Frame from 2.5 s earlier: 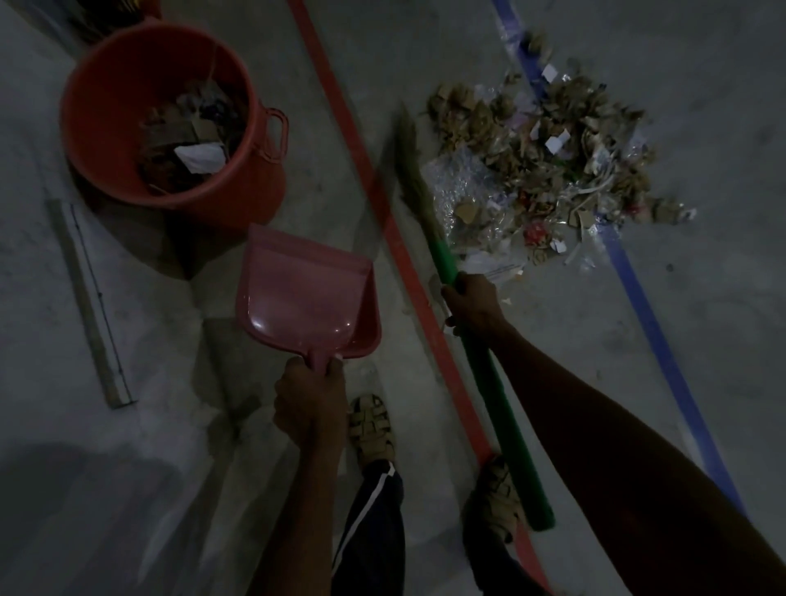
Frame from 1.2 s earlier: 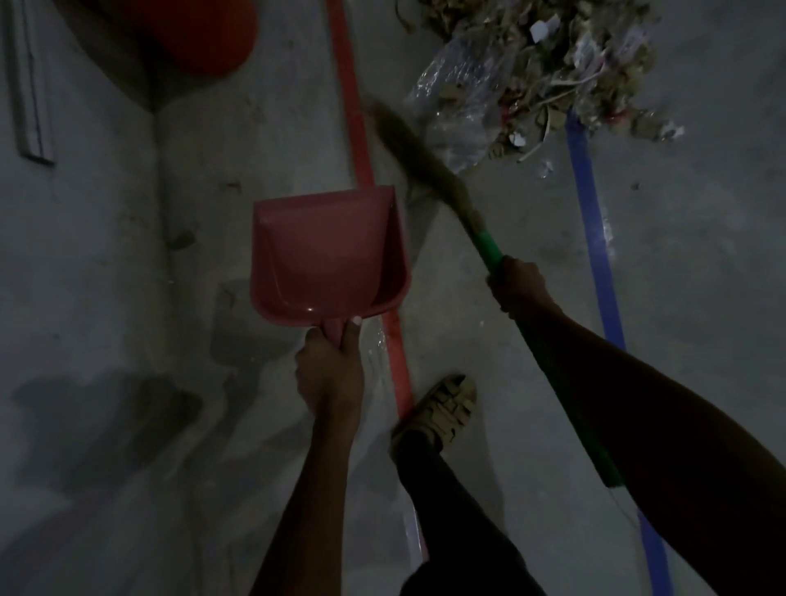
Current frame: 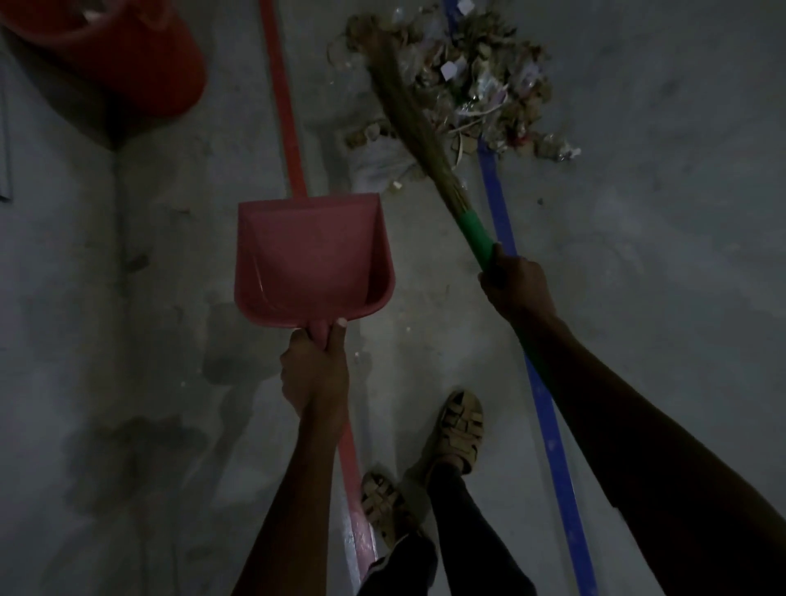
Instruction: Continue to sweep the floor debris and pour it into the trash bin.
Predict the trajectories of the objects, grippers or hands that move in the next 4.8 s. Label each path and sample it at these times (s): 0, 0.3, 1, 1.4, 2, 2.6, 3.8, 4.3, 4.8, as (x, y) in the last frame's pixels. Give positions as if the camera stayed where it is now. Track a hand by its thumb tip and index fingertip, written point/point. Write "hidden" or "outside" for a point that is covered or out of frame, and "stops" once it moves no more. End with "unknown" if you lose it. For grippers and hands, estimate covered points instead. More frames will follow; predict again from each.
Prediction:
pink plastic dustpan: (313, 261) (332, 193) (329, 130) (273, 146) (236, 114) (229, 103) (365, 59) (335, 109) (302, 169)
grass broom with green handle: (491, 261) (543, 229) (492, 295) (388, 360) (328, 294) (328, 262) (483, 168) (466, 156) (422, 142)
pile of cardboard and paper scraps: (467, 84) (467, 84) (467, 84) (467, 84) (467, 84) (467, 84) (449, 59) (458, 79) (458, 79)
left hand: (338, 316)/(320, 341) (349, 254)/(327, 278) (313, 185)/(292, 202) (251, 202)/(229, 212) (212, 168)/(195, 175) (210, 153)/(190, 167) (348, 105)/(325, 118) (319, 147)/(302, 159) (281, 200)/(266, 214)
right hand: (484, 274)/(494, 248) (534, 234)/(550, 215) (479, 294)/(487, 301) (385, 352)/(386, 361) (317, 284)/(346, 292) (327, 247)/(332, 254) (471, 168)/(484, 171) (454, 161)/(476, 156) (411, 158)/(432, 147)

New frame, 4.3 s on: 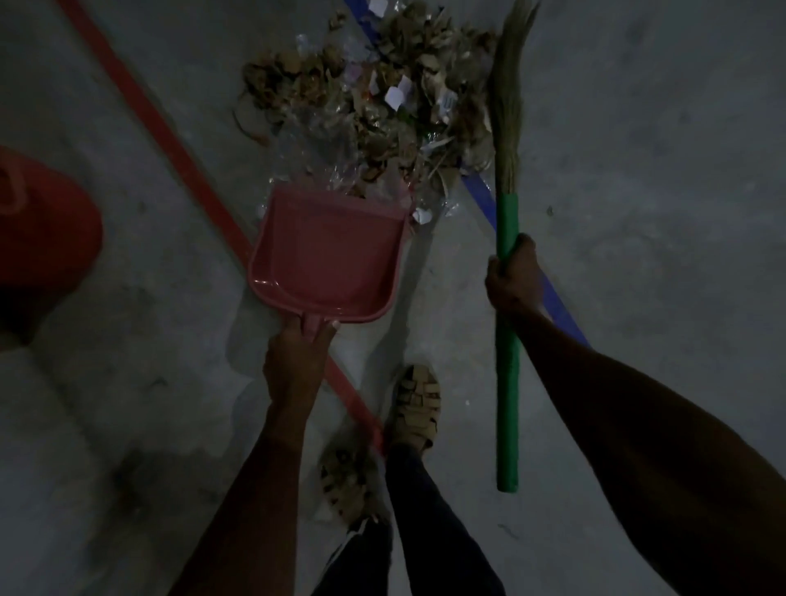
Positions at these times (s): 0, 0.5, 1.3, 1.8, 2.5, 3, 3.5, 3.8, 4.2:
pink plastic dustpan: (329, 254) (313, 334) (334, 367) (337, 321) (346, 293) (338, 306) (335, 317) (340, 318) (350, 306)
grass broom with green handle: (507, 246) (445, 244) (398, 261) (462, 242) (470, 255) (443, 306) (439, 290) (454, 283) (467, 257)
white printed plastic bag: (391, 184) (391, 184) (391, 184) (391, 184) (348, 220) (312, 231) (331, 246) (342, 242) (356, 241)
crumpled clear plastic film: (313, 147) (313, 147) (313, 147) (313, 147) (281, 203) (221, 270) (194, 300) stops
red and yellow wrapper: hidden hidden hidden hidden hidden (338, 153) (298, 161) stops
pile of cardboard and paper scraps: (393, 92) (393, 92) (393, 92) (393, 92) (399, 114) (395, 152) (396, 174) stops
left hand: (336, 318)/(314, 330) (308, 387)/(293, 404) (338, 402)/(323, 404) (331, 355)/(312, 344) (334, 322)/(314, 316) (335, 330)/(308, 328) (331, 345)/(304, 341) (333, 343)/(312, 346) (338, 334)/(315, 330)
right hand: (496, 258)/(517, 240) (440, 268)/(457, 244) (398, 280)/(410, 266) (453, 253)/(466, 239) (472, 270)/(474, 252) (447, 318)/(444, 301) (438, 306)/(444, 288) (449, 295)/(459, 281) (457, 271)/(472, 259)

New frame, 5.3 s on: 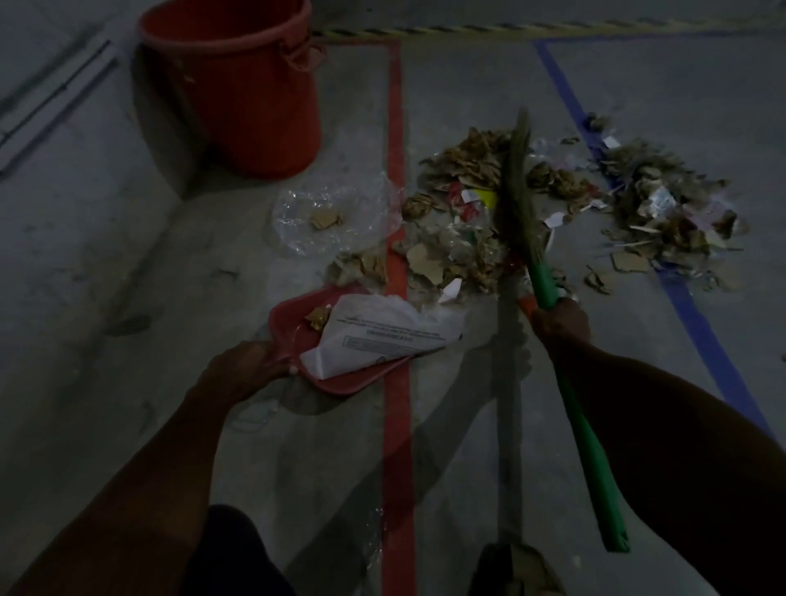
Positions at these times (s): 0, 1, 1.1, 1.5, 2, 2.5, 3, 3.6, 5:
pink plastic dustpan: (338, 340) (394, 300) (396, 300) (395, 299) (381, 315) (388, 309) (395, 298) (395, 273) hidden
grass broom with green handle: (548, 301) (493, 343) (494, 340) (537, 319) (563, 326) (530, 334) (496, 349) (500, 324) hidden
white printed plastic bag: (378, 334) (389, 291) (390, 291) (393, 293) (382, 308) (387, 303) (391, 288) (392, 262) outside
crumpled clear plastic film: (332, 215) (267, 221) (252, 219) (244, 220) stops
red and yellow wrapper: (476, 200) (418, 240) (411, 238) (401, 233) (401, 233) (370, 216) (321, 220) (338, 220) (338, 220)
pile of cardboard and paper scraps: (577, 209) (637, 206) stops
left hand: (305, 365)/(283, 362) (377, 316)/(357, 314) (378, 318)/(357, 315) (377, 323)/(356, 318) (358, 335)/(339, 313) (365, 325)/(340, 306) (378, 318)/(359, 295) (388, 299)/(363, 283) unknown
right hand: (524, 295)/(546, 302) (500, 363)/(498, 335) (501, 360)/(500, 331) (535, 339)/(543, 313) (564, 349)/(569, 344) (543, 355)/(537, 344) (506, 371)/(496, 351) (502, 340)/(499, 339) unknown

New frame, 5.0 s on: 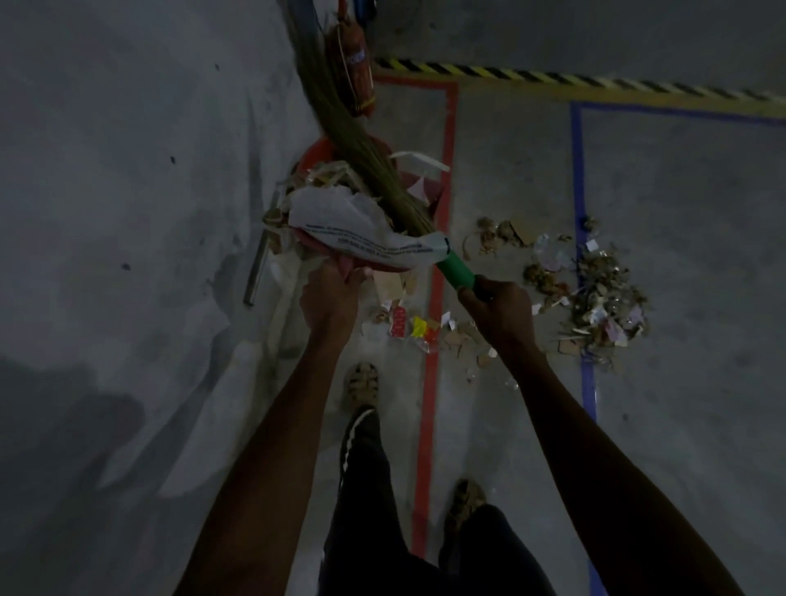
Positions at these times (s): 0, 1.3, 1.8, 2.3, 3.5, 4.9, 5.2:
pink plastic dustpan: (362, 234) hidden (305, 125) (293, 173) (281, 353) (385, 292) (384, 261)
grass broom with green handle: (459, 276) (404, 144) (409, 142) (413, 193) (381, 371) (474, 326) (440, 290)
white printed plastic bag: (360, 229) hidden hidden hidden hidden (338, 190) (338, 190)
crumpled clear plastic film: (344, 289) (344, 289) (344, 289) hidden hidden (524, 294) (515, 280)
right hand: (465, 289)/(468, 280) (409, 150)/(414, 159) (408, 147)/(417, 158) (413, 201)/(418, 226) (372, 366)/(380, 371) (470, 318)/(468, 330) (437, 283)/(440, 298)

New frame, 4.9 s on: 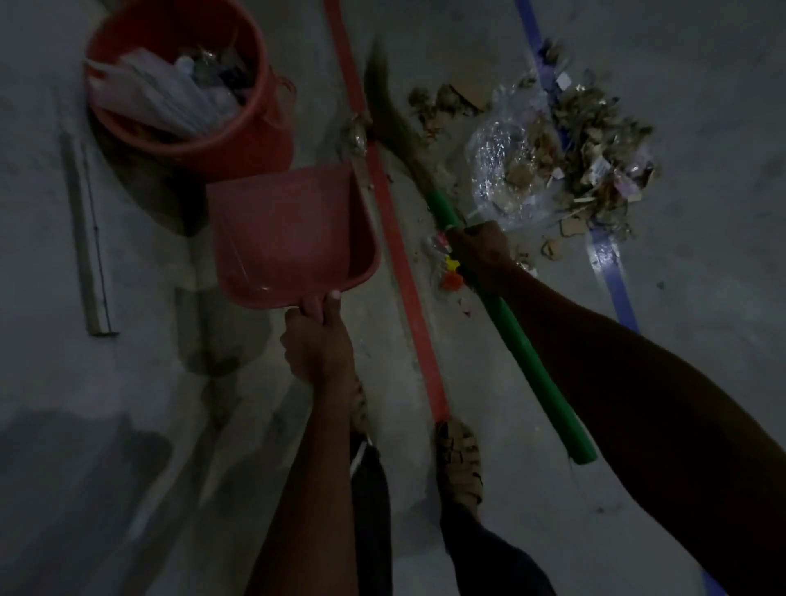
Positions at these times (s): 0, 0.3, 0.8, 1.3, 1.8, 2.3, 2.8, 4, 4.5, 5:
pink plastic dustpan: (292, 236) (276, 183) (309, 170) (376, 192) (394, 202) (370, 248) (416, 248) (423, 397) (524, 380) (611, 317)
grass broom with green handle: (461, 240) (389, 204) (442, 217) (566, 250) (550, 276) (489, 314) (595, 304) (617, 380) (650, 402) (704, 358)
crumpled clear plastic film: (513, 166) (494, 149) (494, 149) (621, 144) (627, 185) (627, 185) (647, 183) (565, 183) stops
red and yellow wrapper: (450, 264) (450, 264) (450, 264) (450, 264) (450, 264) (450, 264) (517, 260) (543, 259) (543, 259) (536, 207)
pile of cardboard and paper scraps: (596, 154) (596, 154) (596, 154) (595, 144) (609, 152) (609, 152) (618, 155) (588, 156) stops
left hand: (329, 288)/(312, 313) (302, 229)/(287, 253) (326, 218)/(307, 241) (387, 244)/(362, 263) (409, 259)/(377, 276) (387, 302)/(360, 321) (432, 303)/(404, 321) (452, 457)/(425, 474) (560, 441)/(527, 465) (650, 379)/(612, 403)
right hand: (451, 229)/(453, 250) (379, 195)/(393, 218) (434, 210)/(448, 223) (563, 237)/(558, 258) (550, 262)/(540, 286) (484, 316)/(494, 328) (590, 297)/(589, 320) (617, 384)/(620, 398) (649, 409)/(661, 421) (703, 367)/(707, 372)

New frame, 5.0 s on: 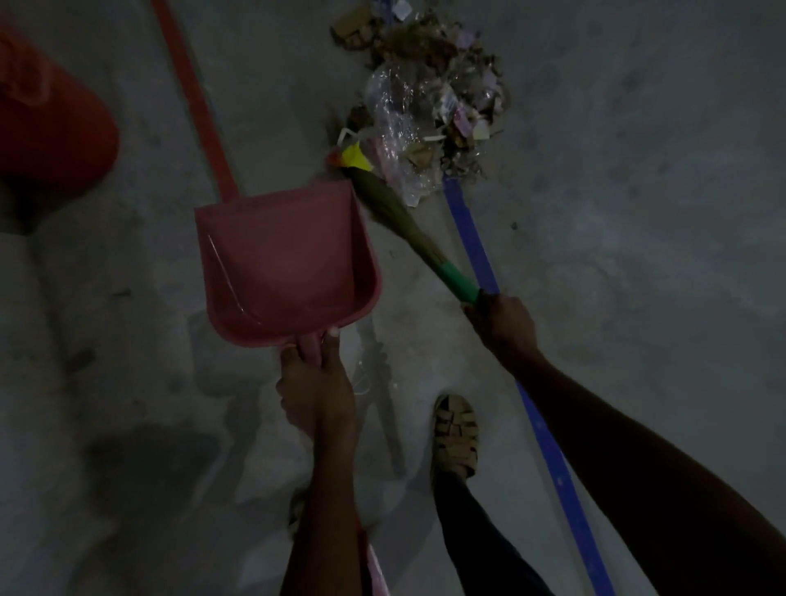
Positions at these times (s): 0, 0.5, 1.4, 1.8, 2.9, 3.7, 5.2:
pink plastic dustpan: (289, 264) (297, 284) (241, 172) (288, 133) (336, 194) (344, 191) (349, 173)
grass broom with green handle: (472, 295) (485, 308) (450, 222) (446, 182) (445, 168) (467, 201) (419, 243)
crumpled clear plastic film: (403, 125) (403, 125) (403, 125) (403, 125) (403, 125) (403, 125) (322, 121)
red and yellow wrapper: (354, 156) (340, 88) (340, 88) (340, 88) (340, 88) (340, 88) hidden
pile of cardboard and paper scraps: (432, 84) (432, 84) (432, 84) (432, 84) (432, 84) (432, 84) (375, 112)
left hand: (329, 324)/(313, 354) (337, 340)/(321, 369) (261, 245)/(240, 263) (281, 184)/(259, 201) (311, 212)/(295, 212) (316, 204)/(300, 195) (338, 194)/(322, 184)
right hand: (467, 305)/(479, 309) (484, 316)/(494, 316) (438, 226)/(456, 238) (435, 188)/(459, 194) (437, 175)/(448, 177) (462, 197)/(470, 209) (415, 246)/(419, 246)

